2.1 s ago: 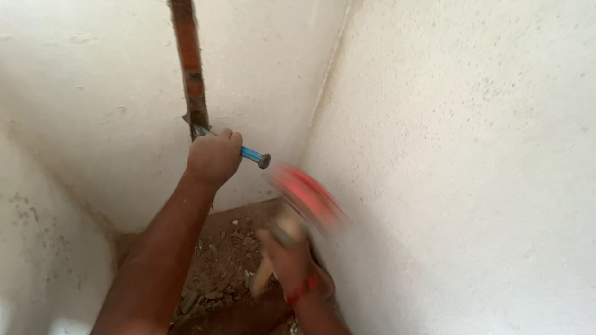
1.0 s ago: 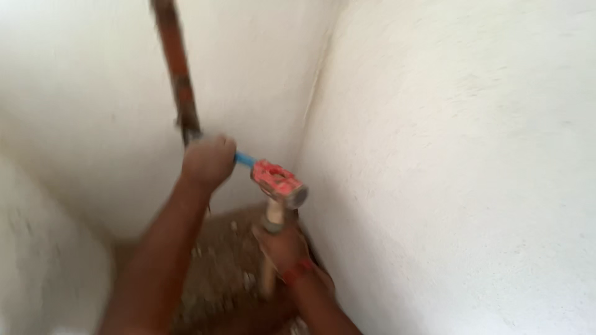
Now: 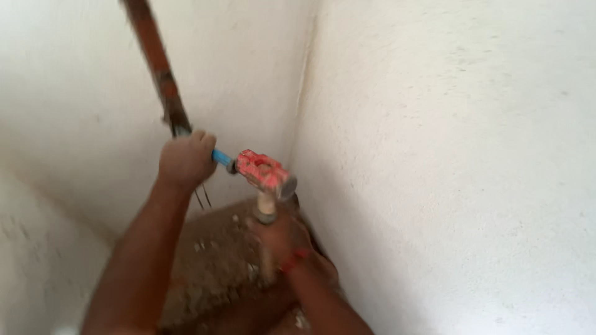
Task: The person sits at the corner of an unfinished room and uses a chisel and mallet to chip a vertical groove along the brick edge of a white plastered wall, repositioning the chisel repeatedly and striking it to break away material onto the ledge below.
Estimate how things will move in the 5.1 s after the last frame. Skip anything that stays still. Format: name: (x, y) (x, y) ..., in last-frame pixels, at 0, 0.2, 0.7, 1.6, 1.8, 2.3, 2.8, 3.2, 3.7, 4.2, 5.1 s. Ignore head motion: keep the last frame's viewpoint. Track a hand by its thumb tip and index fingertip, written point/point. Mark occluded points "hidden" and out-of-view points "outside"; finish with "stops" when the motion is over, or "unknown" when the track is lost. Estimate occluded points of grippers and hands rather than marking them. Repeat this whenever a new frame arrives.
blue steel chisel: (209, 152) (210, 155) (207, 157) (187, 170) (167, 163) (156, 155) (114, 144) (150, 133) (144, 116) (120, 125) (167, 136)
red-headed mallet with wooden handle: (266, 197) (336, 247) (338, 266) (316, 238) (345, 283) (347, 296) (344, 293) (344, 298) (354, 284) (343, 291) (266, 257)
left hand: (210, 152)/(208, 149) (211, 151)/(207, 149) (207, 155)/(204, 152) (192, 159)/(195, 151) (179, 160)/(181, 160) (175, 148)/(177, 152) (145, 131)/(150, 132) (176, 126)/(180, 133) (175, 128)/(175, 131) (153, 121)/(156, 126) (185, 118)/(193, 120)
right hand: (252, 225)/(264, 224) (292, 246)/(304, 239) (286, 248)/(294, 241) (286, 249)/(296, 243) (305, 289)/(318, 284) (317, 305)/(328, 300) (314, 309)/(325, 302) (314, 312)/(323, 307) (320, 307)/(329, 300) (311, 313)/(320, 312) (261, 274)/(271, 260)

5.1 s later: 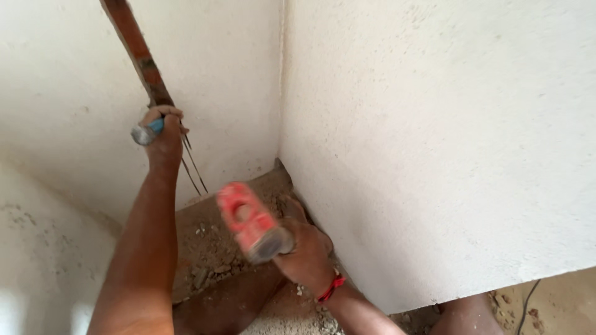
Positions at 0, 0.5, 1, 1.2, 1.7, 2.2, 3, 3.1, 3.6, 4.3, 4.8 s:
blue steel chisel: (157, 125) (151, 129) (137, 133) (140, 135) (146, 136) (149, 133) (175, 130) (179, 136) (128, 136) (125, 133) (145, 131)
red-headed mallet with wooden handle: (264, 230) (146, 199) (148, 198) (212, 252) (214, 257) (220, 254) (170, 181) (167, 262) (288, 289) (320, 295) (319, 298)
left hand: (173, 107)/(181, 108) (171, 106)/(177, 107) (160, 110)/(173, 116) (162, 118)/(174, 125) (165, 123)/(175, 126) (168, 120)/(175, 129) (184, 120)/(189, 123) (188, 115)/(189, 124) (147, 120)/(156, 115) (146, 115)/(154, 110) (159, 120)/(164, 120)
right hand: (260, 246)/(269, 233) (195, 217)/(197, 201) (186, 213)/(189, 197) (150, 284)/(148, 264) (182, 286)/(176, 260) (177, 254)/(181, 252) (214, 213)/(214, 194) (212, 256)/(213, 238) (301, 305)/(308, 301) (326, 320)/(330, 311) (324, 326)/(328, 312)

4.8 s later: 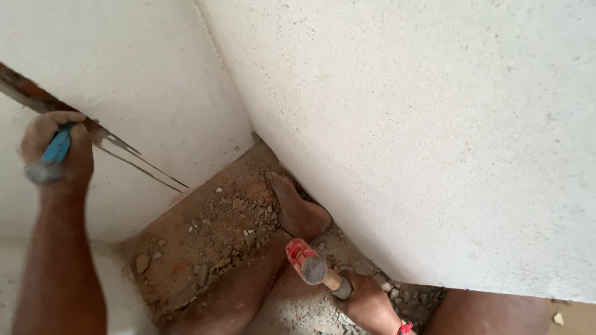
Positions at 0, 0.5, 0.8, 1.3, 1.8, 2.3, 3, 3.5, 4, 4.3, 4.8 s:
blue steel chisel: (60, 145) (25, 148) (28, 147) (42, 137) (72, 148) (99, 191) (166, 308) outside outside (160, 238) (164, 174)
red-headed mallet with wooden handle: (321, 271) (322, 270) (323, 267) (322, 267) (321, 265) (319, 260) (308, 287) (308, 274) (306, 270) (314, 270) (312, 269)
left hand: (74, 127)/(80, 125) (85, 136)/(82, 130) (26, 123)/(20, 125) (60, 132)/(66, 130) (78, 141)/(82, 144) (110, 183)/(112, 184) (168, 300)/(173, 296) outside outside (176, 229)/(177, 221) (183, 172)/(182, 164)
right hand: (330, 298)/(334, 282) (329, 300)/(336, 286) (332, 301)/(339, 288) (331, 302)/(336, 286) (331, 300)/(338, 283) (326, 300)/(331, 285) (304, 319)/(320, 317) (310, 298)/(319, 288) (317, 292)/(320, 265) (321, 298)/(320, 267) (325, 295)/(323, 275)

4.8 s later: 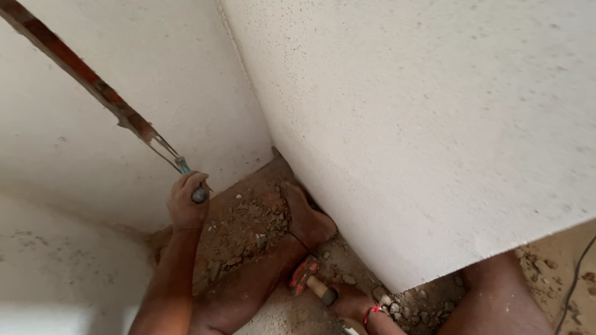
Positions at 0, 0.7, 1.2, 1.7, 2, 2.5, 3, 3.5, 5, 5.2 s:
blue steel chisel: (190, 178) (125, 158) (127, 156) (131, 166) (129, 155) (144, 168) (139, 166) (145, 166) stops
red-headed mallet with wooden handle: (315, 284) (314, 285) (316, 286) (315, 286) (314, 287) (314, 281) (309, 259) (298, 250) (166, 257) (180, 251)
left hand: (206, 178)/(205, 171) (133, 153)/(132, 156) (135, 149)/(132, 154) (135, 160)/(133, 157) (139, 147)/(140, 147) (155, 166)/(154, 161) (152, 167)/(151, 161) (156, 167)/(157, 162) (150, 163)/(150, 158) (156, 160)/(156, 157)
right hand: (324, 311)/(325, 292) (312, 299)/(317, 289) (310, 301)/(321, 303) (311, 300)/(316, 294) (309, 300)/(314, 305) (317, 311)/(323, 297) (312, 297)/(319, 284) (293, 271)/(292, 249) (179, 274)/(190, 269) (206, 254)/(204, 235)

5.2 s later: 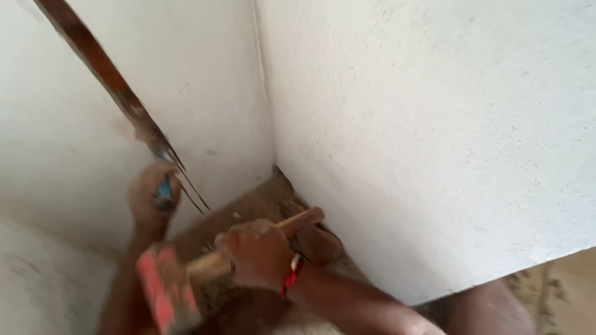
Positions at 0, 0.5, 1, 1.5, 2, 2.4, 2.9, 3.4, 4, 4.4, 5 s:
blue steel chisel: (164, 182) (176, 199) (140, 177) (145, 173) (157, 170) (155, 173) (152, 170) (174, 188) (156, 165) (125, 164) (132, 162)
red-headed mallet with wooden handle: (203, 272) (260, 323) (277, 326) (278, 331) (235, 292) (177, 227) (167, 250) (209, 245) (320, 292) (326, 291) (327, 294)
left hand: (175, 175)/(176, 172) (183, 192)/(185, 189) (151, 167)/(160, 165) (154, 168)/(162, 169) (165, 161)/(170, 162) (159, 165)/(166, 163) (165, 155)/(170, 156) (184, 172)/(183, 164) (166, 148)/(171, 148) (140, 147)/(146, 148) (143, 147)/(153, 145)
right hand: (230, 274)/(228, 253) (274, 311)/(274, 301) (294, 332)/(293, 302) (301, 334)/(295, 308) (250, 288)/(253, 271) (209, 243)/(214, 228) (199, 258)/(196, 233) (232, 253)/(238, 238) (324, 311)/(327, 288) (330, 310)/(331, 288) (330, 312)/(331, 292)

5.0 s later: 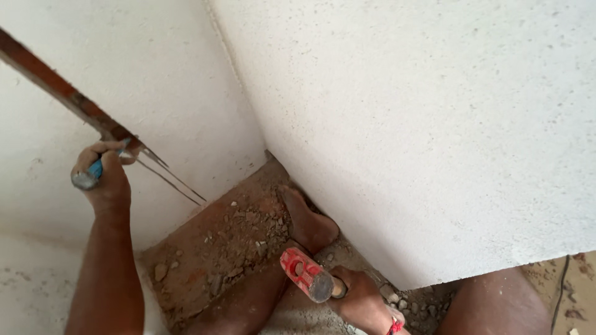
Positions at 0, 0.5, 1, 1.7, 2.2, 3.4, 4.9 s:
blue steel chisel: (101, 164) (102, 166) (94, 165) (107, 148) hidden hidden hidden
red-headed mallet with wooden handle: (319, 279) (321, 277) (318, 278) (267, 228) (139, 160) (139, 163) (111, 176)
left hand: (111, 148)/(120, 144) (119, 158)/(122, 149) (111, 143)/(102, 141) (120, 135)/(129, 130) (113, 128)/(120, 124) (126, 119)/(127, 118) (119, 110)/(118, 111)
right hand: (321, 297)/(323, 277) (327, 295)/(325, 276) (320, 297)/(324, 282) (260, 250)/(268, 212) (167, 177)/(168, 160) (175, 167)/(170, 158) (144, 175)/(150, 157)

